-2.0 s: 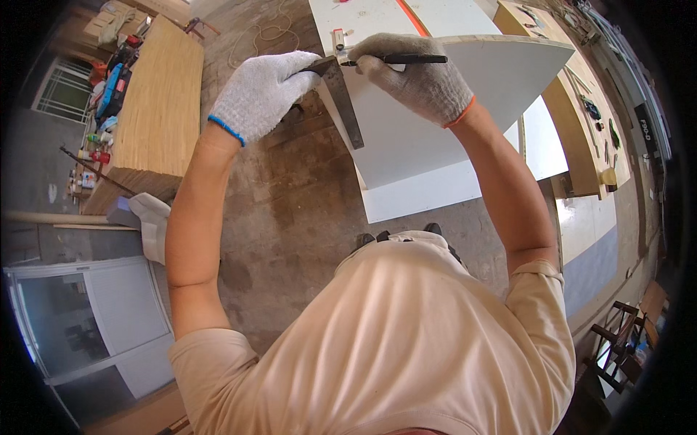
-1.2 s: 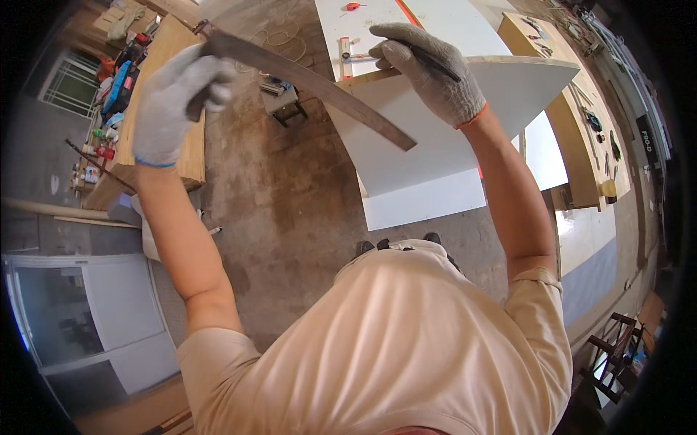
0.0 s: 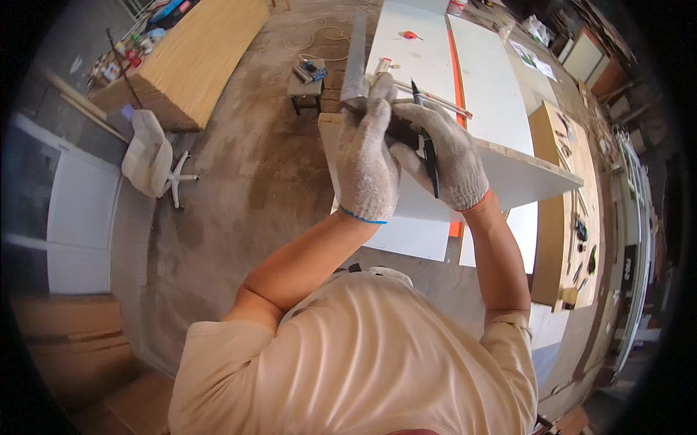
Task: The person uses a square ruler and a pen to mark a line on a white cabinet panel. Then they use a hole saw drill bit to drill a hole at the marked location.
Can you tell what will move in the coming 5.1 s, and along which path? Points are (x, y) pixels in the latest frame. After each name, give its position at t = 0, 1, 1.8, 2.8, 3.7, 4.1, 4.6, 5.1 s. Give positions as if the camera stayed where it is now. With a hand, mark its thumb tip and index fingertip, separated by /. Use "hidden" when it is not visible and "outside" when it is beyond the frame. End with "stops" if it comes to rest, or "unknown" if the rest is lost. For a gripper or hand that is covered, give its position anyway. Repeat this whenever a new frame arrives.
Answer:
metal try square ruler: (355, 74) (498, 62) (522, 138) (523, 116) (551, 134) stops
black marker pen: (427, 141) (507, 165) (504, 211) (548, 241) (594, 216) (592, 201) (588, 208) (595, 198)
left hand: (377, 102)/(382, 77) (411, 130)/(382, 98) (500, 183)/(516, 140) (496, 152)/(520, 144) (528, 170)/(552, 166) (527, 173)/(553, 170) (528, 172)/(551, 161) (533, 168)/(550, 154)
right hand: (397, 147)/(397, 106) (511, 130)/(515, 112) (503, 183)/(493, 174) (548, 218)/(540, 205) (589, 205)/(584, 194) (583, 191)/(582, 181) (581, 198)/(577, 191) (587, 188)/(584, 178)

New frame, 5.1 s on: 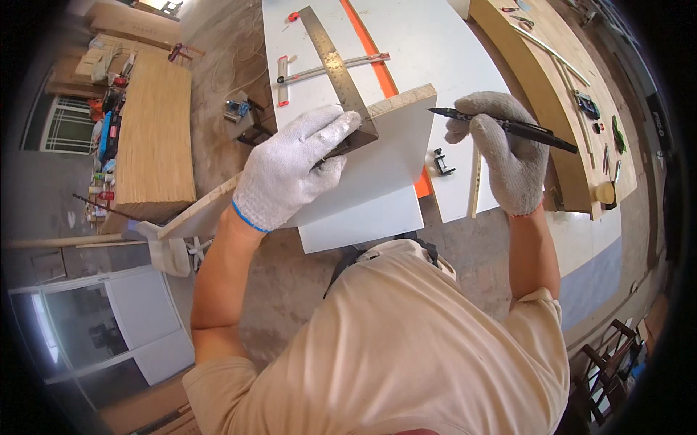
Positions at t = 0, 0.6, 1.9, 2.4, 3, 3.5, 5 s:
metal try square ruler: (343, 85) (345, 85) (343, 80) (342, 80) (342, 82) (343, 82) (235, 147)
black marker pen: (505, 126) (507, 127) (435, 71) (430, 71) (425, 91) (429, 93) (458, 91)
left hand: (334, 160)/(354, 117) (335, 161)/(357, 118) (333, 154)/(353, 112) (331, 150)/(351, 111) (332, 153)/(353, 113) (333, 154)/(353, 113) (232, 211)/(240, 184)
right hand: (471, 120)/(460, 101) (475, 120)/(467, 108) (392, 83)/(388, 81) (388, 85)/(389, 83) (384, 101)/(383, 96) (393, 104)/(384, 95) (417, 97)/(408, 90)

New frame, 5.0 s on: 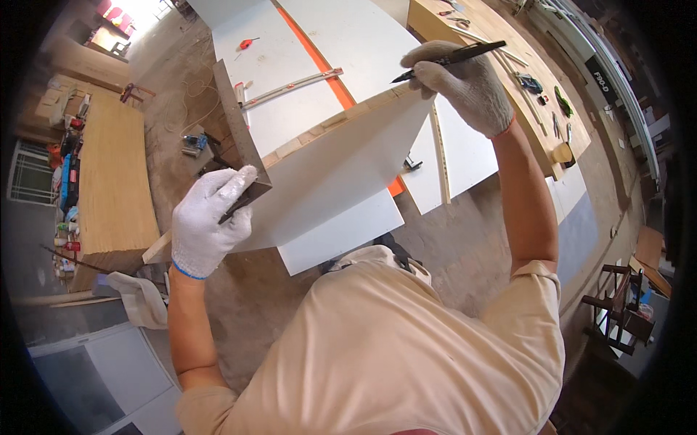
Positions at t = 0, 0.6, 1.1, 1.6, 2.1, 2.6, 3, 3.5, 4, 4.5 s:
metal try square ruler: (241, 133) (363, 86) (371, 81) (370, 78) (369, 77) (368, 75) stops
black marker pen: (449, 60) (465, 81) (459, 91) (457, 91) (456, 93) stops
left hand: (237, 207)/(250, 170) (354, 163)/(380, 123) (363, 156)/(387, 116) (367, 154)/(389, 114) (368, 150)/(390, 114) (364, 147)/(390, 113) stops
right hand: (419, 66)/(407, 66) (431, 92)/(419, 95) (423, 104)/(418, 96) (421, 104)/(414, 96) (419, 105)/(412, 96) (419, 104)/(412, 96) (419, 106)/(413, 97) (417, 105)/(412, 97) (417, 104)/(412, 96) (419, 108)/(414, 101)

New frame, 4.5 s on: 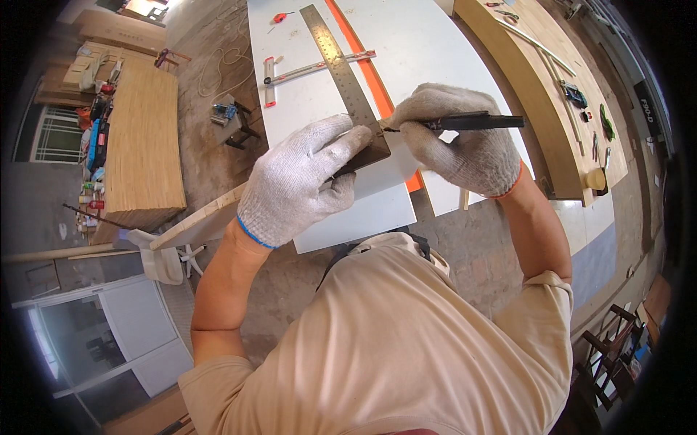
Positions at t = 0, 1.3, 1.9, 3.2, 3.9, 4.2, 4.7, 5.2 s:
metal try square ruler: (346, 85) (210, 166) (208, 173) (209, 174) (209, 174) (208, 172) (209, 171) (183, 193)
black marker pen: (454, 123) (479, 93) (264, 222) (261, 234) (264, 230) (259, 229) (264, 226) (277, 198)
left hand: (338, 167)/(364, 132) (214, 225)/(214, 200) (220, 235)/(223, 217) (223, 236)/(223, 215) (223, 236)/(222, 213) (221, 235)/(222, 214) (219, 232)/(222, 211) (184, 238)/(178, 223)
right hand: (403, 133)/(398, 125) (446, 86)/(432, 86) (241, 224)/(250, 243) (235, 223)/(229, 218) (239, 222)/(234, 218) (236, 220)/(230, 215) (236, 211)/(223, 199) (261, 180)/(242, 164)

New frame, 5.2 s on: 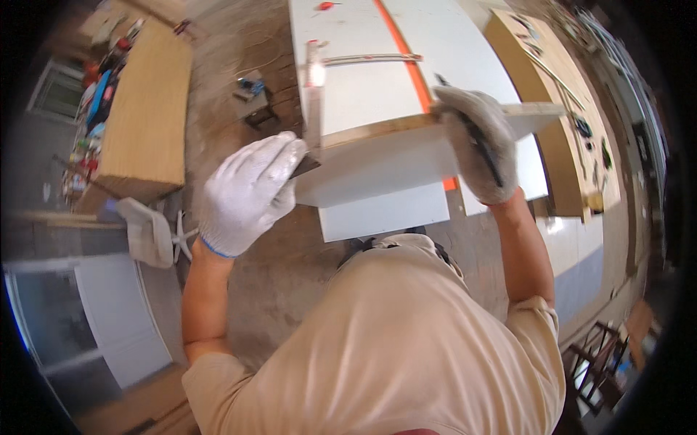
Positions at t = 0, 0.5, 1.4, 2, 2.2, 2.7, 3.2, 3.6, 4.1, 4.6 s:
metal try square ruler: (315, 109) (281, 162) (244, 145) (254, 150) (245, 140) (254, 114) (261, 119) (261, 121) (256, 120) (254, 121)
black marker pen: (475, 135) (471, 138) (342, 187) (365, 171) (376, 177) (378, 160) (381, 162) (381, 169) stops
left hand: (281, 175)/(298, 145) (264, 175)/(256, 156) (271, 193)/(251, 156) (286, 240)/(273, 221) (327, 187)/(310, 148) (322, 174)/(305, 136) (322, 173)/(306, 144) (324, 182)/(311, 146) (318, 187)/(305, 152) (318, 188)/(305, 154)
right hand: (451, 116)/(441, 92) (451, 119)/(432, 99) (323, 239)/(303, 168) (347, 169)/(321, 165) (351, 170)/(332, 164) (357, 161)/(337, 149) (357, 168)/(337, 151) (355, 172)/(339, 155) stops

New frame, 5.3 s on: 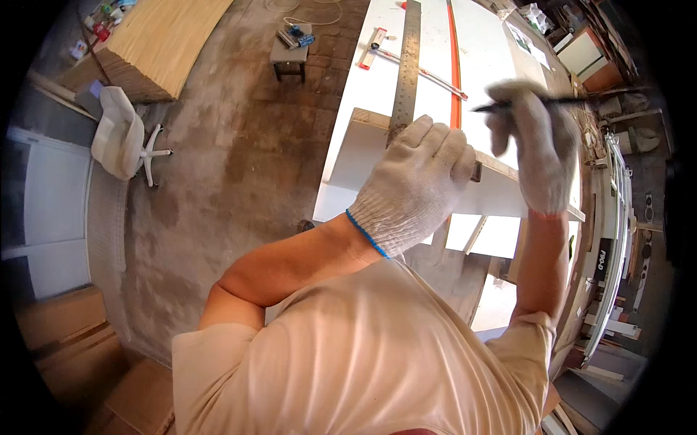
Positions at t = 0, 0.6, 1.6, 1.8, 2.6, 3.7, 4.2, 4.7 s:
metal try square ruler: (406, 87) (394, 131) (390, 138) (392, 134) (441, 108) (471, 70) (481, 64) (476, 67)
black marker pen: (531, 103) (414, 56) (408, 59) (412, 54) (556, 196) (556, 363) (580, 343) (574, 265)
left hand: (450, 179)/(463, 149) (450, 185)/(464, 156) (444, 193)/(460, 160) (445, 192)/(462, 158) (482, 192)/(497, 168) (468, 145)/(495, 126) (468, 135)/(494, 117) (443, 139)/(472, 117)
right hand: (515, 99)/(489, 89) (386, 93)/(396, 101) (381, 100)/(391, 105) (383, 94)/(390, 101) (547, 168)/(545, 150) (528, 388)/(551, 390) (553, 358)/(570, 349) (577, 246)/(581, 235)

